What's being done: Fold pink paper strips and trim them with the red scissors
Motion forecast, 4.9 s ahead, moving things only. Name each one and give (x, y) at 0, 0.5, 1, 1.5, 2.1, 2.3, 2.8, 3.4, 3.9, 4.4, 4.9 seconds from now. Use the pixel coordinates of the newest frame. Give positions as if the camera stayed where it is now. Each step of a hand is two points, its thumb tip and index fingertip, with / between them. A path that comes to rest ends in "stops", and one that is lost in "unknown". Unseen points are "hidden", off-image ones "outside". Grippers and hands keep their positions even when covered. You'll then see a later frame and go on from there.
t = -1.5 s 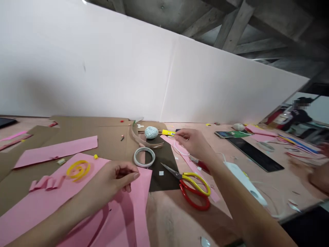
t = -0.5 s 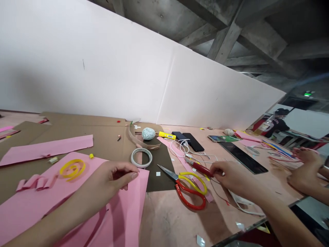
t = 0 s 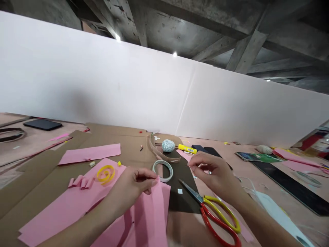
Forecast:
long pink paper strip: (159, 214) (153, 202) (155, 212) (160, 216) (161, 219) (164, 221) (165, 224) (165, 226) (162, 228) stops
left hand: (159, 181)/(159, 183) (155, 180)/(156, 175) (157, 179)/(160, 183) (166, 186)/(169, 192) (166, 189)/(169, 190) (164, 186)/(166, 195) (166, 188)/(165, 197) (164, 188)/(165, 198) (163, 193)/(169, 199) (165, 192)/(170, 200) (166, 192)/(170, 199)
right hand: (193, 168)/(191, 172) (195, 171)/(194, 174) (195, 168)/(192, 168) (169, 190)/(163, 194) (174, 191)/(168, 200) (176, 193)/(169, 202) (175, 193)/(169, 201) (173, 193)/(166, 199) (172, 194)/(167, 201) (171, 194)/(167, 200) (170, 195)/(168, 205)

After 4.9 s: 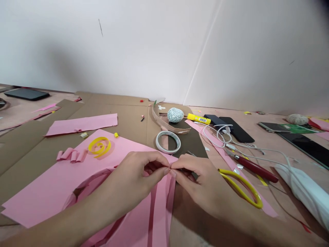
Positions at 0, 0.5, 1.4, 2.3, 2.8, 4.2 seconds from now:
left hand: (168, 168)/(173, 176) (167, 170)/(174, 175) (167, 168)/(172, 176) (165, 169)/(173, 175) (165, 164)/(171, 171) (156, 143)/(154, 147)
right hand: (173, 170)/(170, 181) (172, 171)/(168, 180) (171, 171)/(168, 179) (172, 171)/(167, 179) (174, 169)/(166, 173) (195, 140)/(191, 137)

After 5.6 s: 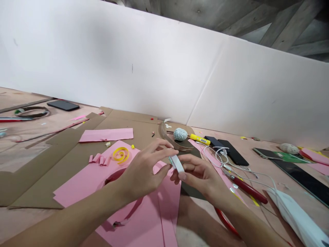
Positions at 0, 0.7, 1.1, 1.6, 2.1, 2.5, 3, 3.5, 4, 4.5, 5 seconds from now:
white tape roll: (176, 165) (176, 159) (176, 160) (176, 160) (173, 169) (173, 172) (173, 168) (180, 163) (183, 161) (188, 150) (195, 152)
left hand: (168, 162)/(179, 154) (171, 161)/(177, 164) (171, 164)/(174, 167) (170, 163)/(175, 165) (171, 163)/(172, 170) (172, 169)/(174, 175) (168, 167)/(177, 166) (172, 169)/(174, 170) (171, 163)/(172, 172) (163, 140)/(162, 147) (169, 148)/(166, 152)
right hand: (179, 173)/(173, 163) (173, 171)/(172, 162) (173, 172)/(171, 165) (173, 172)/(172, 164) (172, 172)/(169, 170) (172, 171)/(172, 180) (174, 170)/(171, 174) (177, 171)/(172, 174) (177, 171)/(173, 176) (186, 158)/(183, 158) (218, 142)/(215, 144)

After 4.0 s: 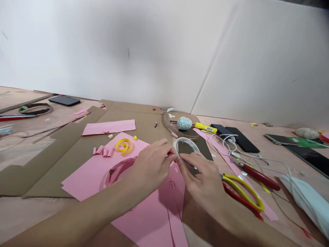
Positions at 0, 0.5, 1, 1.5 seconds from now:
white tape roll: (186, 150) (192, 139) (199, 140) (199, 140)
small piece of tape: hidden (165, 134) (170, 139) (170, 141)
left hand: (174, 153)/(175, 162) (164, 129)/(163, 136) (171, 138)/(168, 142) (172, 141)/(169, 145)
right hand: (181, 160)/(176, 166) (189, 147)/(187, 148) (225, 129)/(221, 131) (242, 130)/(242, 130)

